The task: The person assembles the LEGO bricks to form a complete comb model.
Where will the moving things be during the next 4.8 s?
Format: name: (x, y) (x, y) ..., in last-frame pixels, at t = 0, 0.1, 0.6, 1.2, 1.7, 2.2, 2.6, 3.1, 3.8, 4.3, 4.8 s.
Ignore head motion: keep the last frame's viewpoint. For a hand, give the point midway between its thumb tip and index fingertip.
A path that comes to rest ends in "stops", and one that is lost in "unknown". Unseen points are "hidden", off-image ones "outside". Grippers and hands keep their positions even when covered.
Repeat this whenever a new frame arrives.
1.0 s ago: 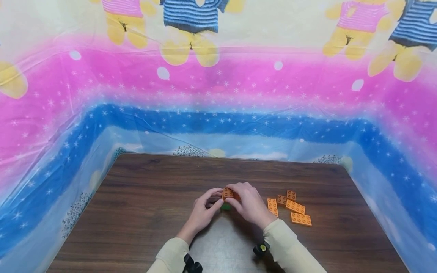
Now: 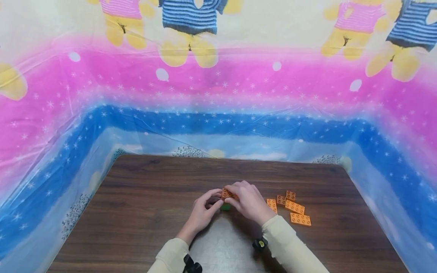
right hand: (219, 191) (219, 190) (219, 191) (220, 191) (221, 189) (223, 190) (223, 190) (223, 191) (240, 189) (258, 199) (264, 204)

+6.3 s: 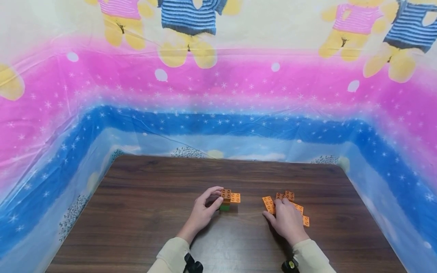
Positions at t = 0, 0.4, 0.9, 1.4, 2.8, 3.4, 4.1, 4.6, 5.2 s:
long orange 2x4 brick: (269, 206) (269, 205) (270, 203) (267, 198) (251, 192) (243, 192) (236, 193) (233, 193) (231, 193)
right hand: (262, 205) (264, 203) (265, 201) (262, 197) (246, 190) (239, 190) (233, 190) (230, 190) (228, 190)

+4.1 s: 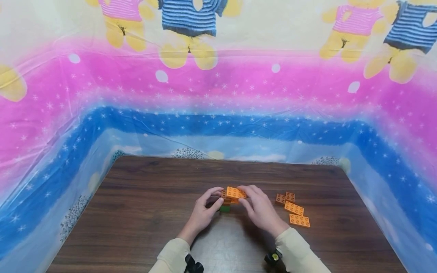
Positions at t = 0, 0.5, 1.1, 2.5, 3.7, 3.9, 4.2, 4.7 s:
right hand: (233, 190) (230, 191) (228, 191) (228, 191) (224, 191) stops

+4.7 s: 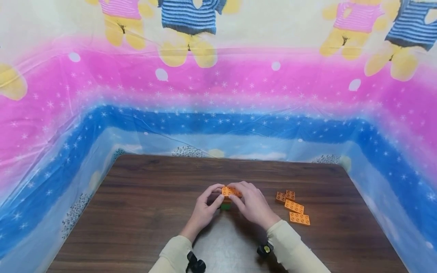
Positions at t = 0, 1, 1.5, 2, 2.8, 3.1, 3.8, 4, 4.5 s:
right hand: (224, 189) (244, 183) (254, 188) (264, 192) (271, 194) (269, 196) (267, 195) (267, 193) (267, 188)

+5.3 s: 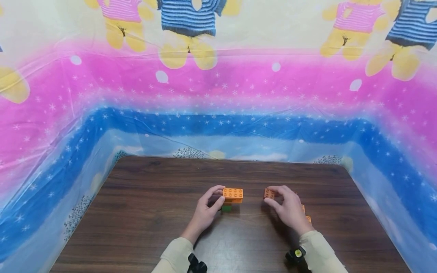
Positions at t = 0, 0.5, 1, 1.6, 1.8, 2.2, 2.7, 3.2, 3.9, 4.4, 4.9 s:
small dark orange square brick: (270, 194) (264, 191) (260, 188) (252, 187) (250, 186) (244, 185) (239, 186) (235, 187) (230, 188) stops
right hand: (260, 191) (254, 188) (250, 186) (244, 185) (242, 185) (237, 184) (232, 185) (228, 186) (224, 187) stops

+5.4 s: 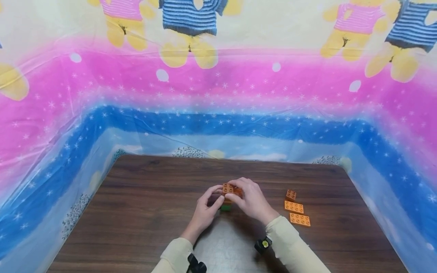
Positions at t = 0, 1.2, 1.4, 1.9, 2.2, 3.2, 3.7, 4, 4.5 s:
right hand: (222, 187) (224, 187) (224, 187) (224, 187) (224, 187) (232, 187) (255, 198) (269, 206) (284, 214)

